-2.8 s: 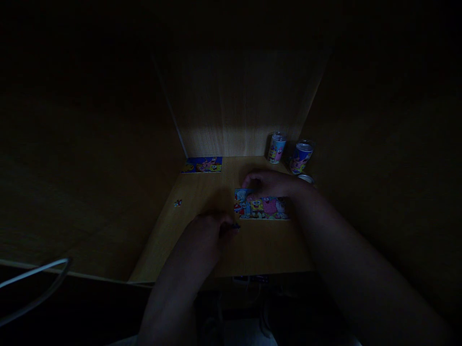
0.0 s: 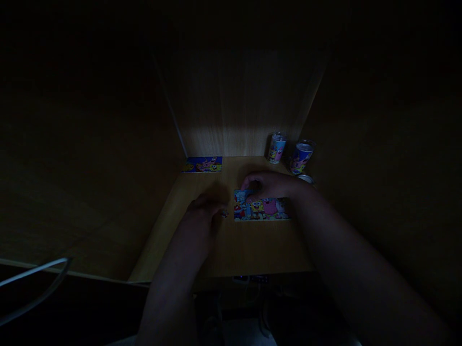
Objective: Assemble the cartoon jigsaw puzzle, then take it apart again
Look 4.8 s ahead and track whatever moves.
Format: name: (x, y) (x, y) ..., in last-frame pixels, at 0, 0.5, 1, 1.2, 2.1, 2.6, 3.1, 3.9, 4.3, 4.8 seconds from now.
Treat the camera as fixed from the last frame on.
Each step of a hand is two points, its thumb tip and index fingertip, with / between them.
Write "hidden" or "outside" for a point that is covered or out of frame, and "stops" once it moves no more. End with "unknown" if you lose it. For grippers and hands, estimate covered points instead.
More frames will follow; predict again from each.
light blue cartoon jigsaw puzzle: (261, 206) (260, 207) (260, 208) (260, 209) (259, 209) (260, 209) (253, 207) (209, 202) (204, 204) (201, 205)
dark blue cartoon jigsaw puzzle: (203, 165) (203, 165) (203, 165) (203, 165) (203, 165) (203, 165) (203, 165) (203, 165) (201, 168) (240, 171)
small multicolored puzzle piece: (225, 213) (227, 213) (235, 207) (237, 209) hidden hidden hidden hidden hidden hidden
left hand: (215, 215)/(227, 210) (224, 216)/(227, 216) (228, 211)/(235, 212) (231, 212)/(238, 212) (230, 215)/(243, 214) (230, 217)/(243, 215) (220, 220)/(237, 206) (214, 215)/(217, 208) (225, 223)/(224, 204) (231, 222)/(215, 202)
right hand: (248, 203)/(242, 192) (248, 206)/(241, 194) (246, 206)/(240, 196) (247, 206)/(240, 196) (247, 207)/(240, 196) (246, 206)/(240, 196) (242, 188)/(244, 188) (220, 184)/(214, 181) (219, 182)/(217, 175) (236, 176)/(238, 173)

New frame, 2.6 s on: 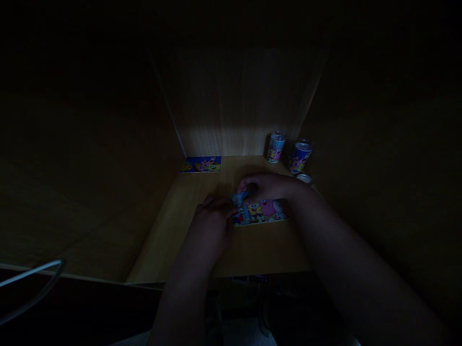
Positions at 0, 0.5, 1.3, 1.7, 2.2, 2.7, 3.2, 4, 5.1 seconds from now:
light blue cartoon jigsaw puzzle: (258, 209) (252, 207) (206, 203) (200, 205) (199, 206) (198, 189) (196, 171) (196, 166) (199, 166)
dark blue cartoon jigsaw puzzle: (201, 165) (201, 165) (201, 165) (200, 168) (238, 170) (258, 180) (257, 179) (253, 181) (242, 209)
left hand: (229, 217)/(242, 215) (219, 220)/(236, 206) (213, 215)/(215, 208) (223, 223)/(222, 204) (229, 222)/(214, 202) (232, 199)/(215, 184) (217, 180)/(207, 170) (219, 177)/(211, 168) (239, 224)/(245, 218)
right hand: (245, 206)/(239, 196) (241, 188)/(243, 188) (219, 184)/(213, 181) (218, 182)/(216, 175) (234, 176)/(237, 172) (245, 186)/(253, 178) (240, 188)/(248, 178) (241, 191)/(245, 182) (261, 221)/(255, 221)

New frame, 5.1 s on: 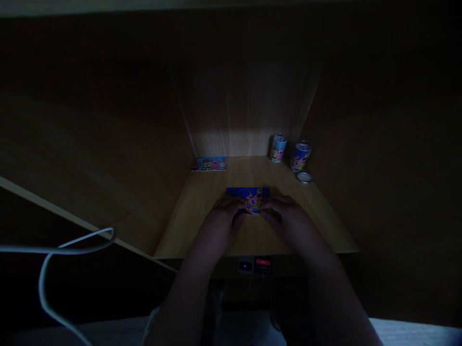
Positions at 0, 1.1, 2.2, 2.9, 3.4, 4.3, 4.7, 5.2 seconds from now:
right hand: (264, 212)/(259, 212) (259, 215)/(257, 202) (258, 218)/(255, 205) (253, 220)/(250, 212) (252, 221)/(251, 212) (252, 222)/(248, 217) stops

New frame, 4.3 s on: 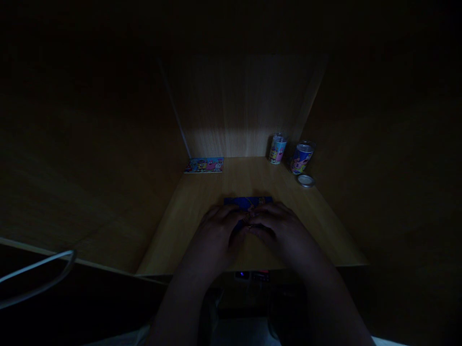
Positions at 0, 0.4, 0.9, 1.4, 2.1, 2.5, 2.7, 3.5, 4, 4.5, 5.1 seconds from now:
dark blue cartoon jigsaw puzzle: (248, 210) (248, 210) (248, 210) (247, 210) (245, 212) (237, 210) (235, 208) (237, 214) (234, 215) stops
left hand: (245, 229)/(252, 219) (243, 229)/(251, 218) (242, 232)/(250, 219) (244, 229)/(251, 222) (245, 227)/(246, 232) (225, 222)/(241, 212) (240, 228)/(252, 225) (249, 238)/(255, 238) (250, 238)/(259, 229) (250, 238)/(257, 233) (250, 237)/(256, 234)
right hand: (249, 231)/(245, 225) (248, 231)/(245, 225) (250, 231)/(247, 227) (250, 231)/(249, 229) (265, 211)/(261, 201) (267, 217)/(254, 210) (266, 213)/(264, 210) (264, 214)/(265, 214) (263, 216)/(261, 218) (264, 212)/(263, 215) (261, 215)/(262, 209)

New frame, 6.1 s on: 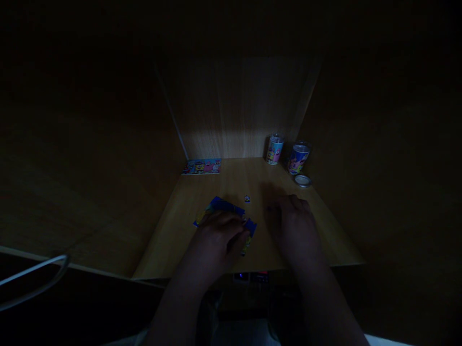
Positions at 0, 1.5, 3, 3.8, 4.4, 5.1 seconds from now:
dark blue cartoon jigsaw puzzle: (224, 218) (224, 218) (228, 218) (218, 215) (213, 216) (210, 216)
yellow and blue puzzle section: hidden hidden (254, 228) (256, 223) (255, 222) (255, 209)
left hand: (246, 232)/(248, 238) (244, 231)/(248, 234) (246, 234)/(254, 233) (238, 228)/(244, 224) (247, 237)/(254, 234) (240, 229)/(246, 227)
right hand: (277, 212)/(271, 205) (262, 213)/(255, 214) (258, 214)/(255, 217) (261, 209)/(258, 211) (259, 212)/(256, 212) (258, 223)/(258, 218)

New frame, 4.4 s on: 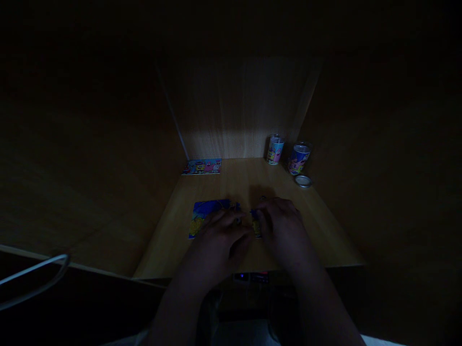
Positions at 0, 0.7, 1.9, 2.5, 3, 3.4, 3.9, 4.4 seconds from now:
yellow and blue puzzle section: (256, 222) (255, 210) hidden hidden hidden hidden hidden hidden
small yellow puzzle piece: hidden hidden (262, 203) (256, 213) (255, 217) hidden hidden hidden
left hand: (247, 237)/(255, 234) (240, 229)/(246, 227) (247, 240)/(255, 222) (247, 239)/(254, 223) (247, 239)/(255, 224) (246, 238)/(256, 224) (247, 238)/(253, 231) (247, 236)/(253, 229)
right hand: (260, 212)/(257, 212) (259, 223)/(258, 218) (266, 212)/(262, 212) (261, 217)/(264, 218) (263, 215)/(261, 218) (259, 218)/(259, 215) (258, 219)/(261, 219) (259, 221)/(260, 224)

